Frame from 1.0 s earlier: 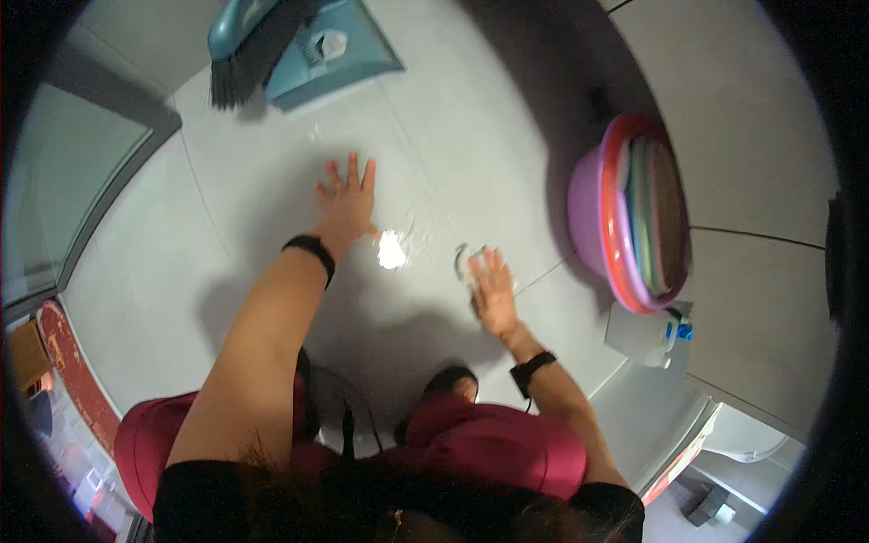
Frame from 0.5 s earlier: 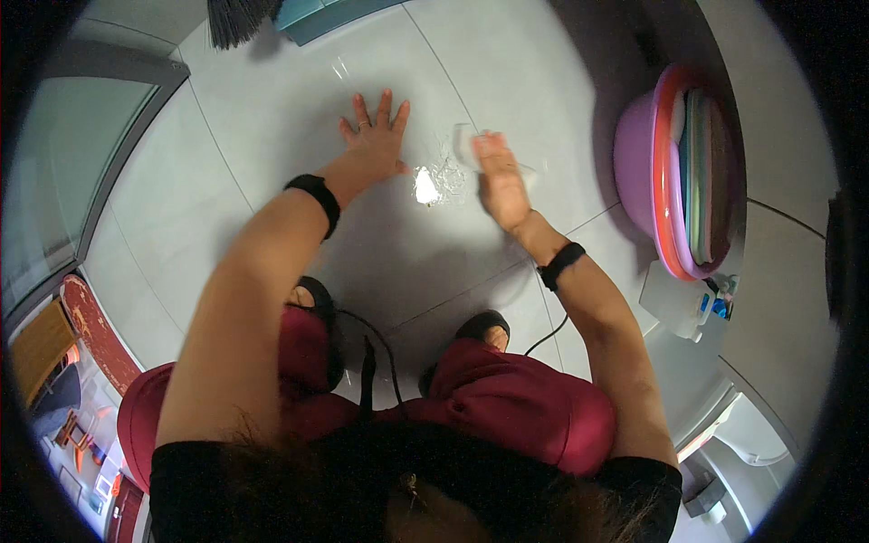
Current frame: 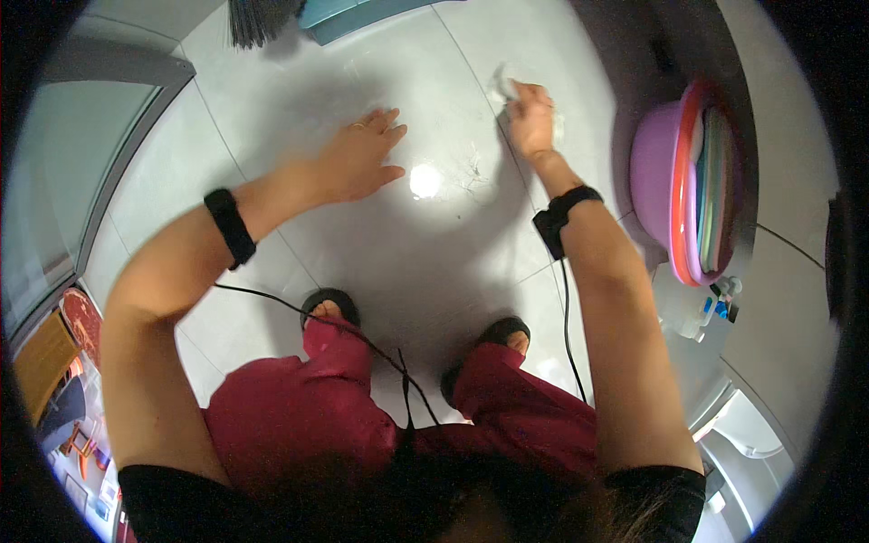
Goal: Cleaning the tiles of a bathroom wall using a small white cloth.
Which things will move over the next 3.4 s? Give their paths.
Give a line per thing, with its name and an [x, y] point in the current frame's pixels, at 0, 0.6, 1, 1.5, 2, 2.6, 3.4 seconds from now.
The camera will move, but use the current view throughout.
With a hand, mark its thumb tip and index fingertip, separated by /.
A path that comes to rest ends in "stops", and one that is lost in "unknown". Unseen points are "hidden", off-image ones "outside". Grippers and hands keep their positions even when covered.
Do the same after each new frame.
small white cloth: [513, 103] [564, 185] [460, 171] [428, 178] [428, 186] [428, 184] [489, 183]
small clump of dark hair: [470, 176] [470, 176] hidden hidden hidden hidden [396, 161]
left hand: [389, 178]/[394, 133] [411, 199]/[416, 147] [411, 186]/[415, 147] [414, 196]/[420, 155] [380, 207]/[374, 189] [401, 208]/[405, 174] [402, 162]/[400, 161]
right hand: [516, 107]/[510, 83] [560, 210]/[565, 186] [467, 199]/[470, 173] [443, 200]/[428, 173] [437, 207]/[441, 184] [444, 208]/[450, 177] [494, 193]/[511, 173]

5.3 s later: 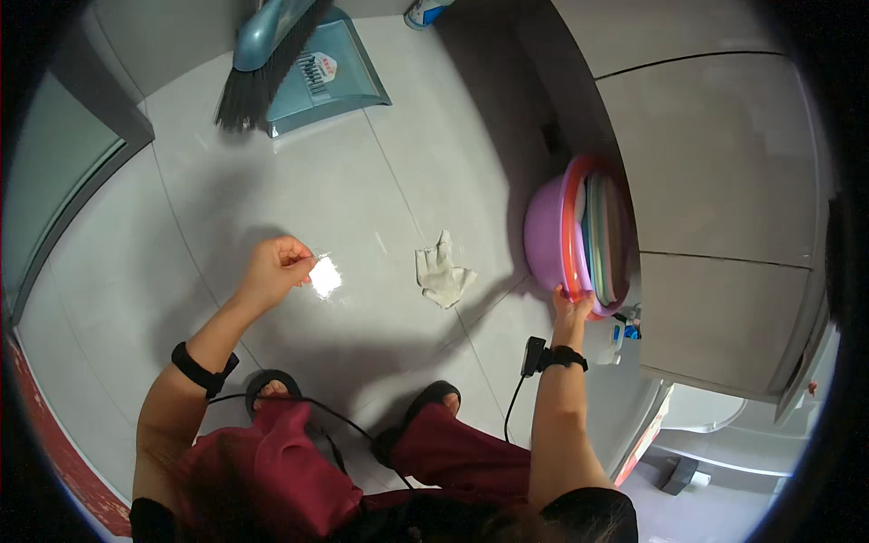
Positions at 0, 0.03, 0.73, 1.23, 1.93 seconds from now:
small clump of dark hair: [316, 258] [320, 256] [367, 286] [466, 253] [504, 300]
left hand: [312, 260]/[311, 263] [314, 260]/[313, 262] [371, 276]/[370, 261] [377, 253]/[384, 243] [286, 297]/[284, 305]
right hand: [595, 292]/[583, 279] [594, 292]/[581, 278] [380, 292]/[377, 280] [473, 252]/[471, 256] [509, 301]/[504, 304]

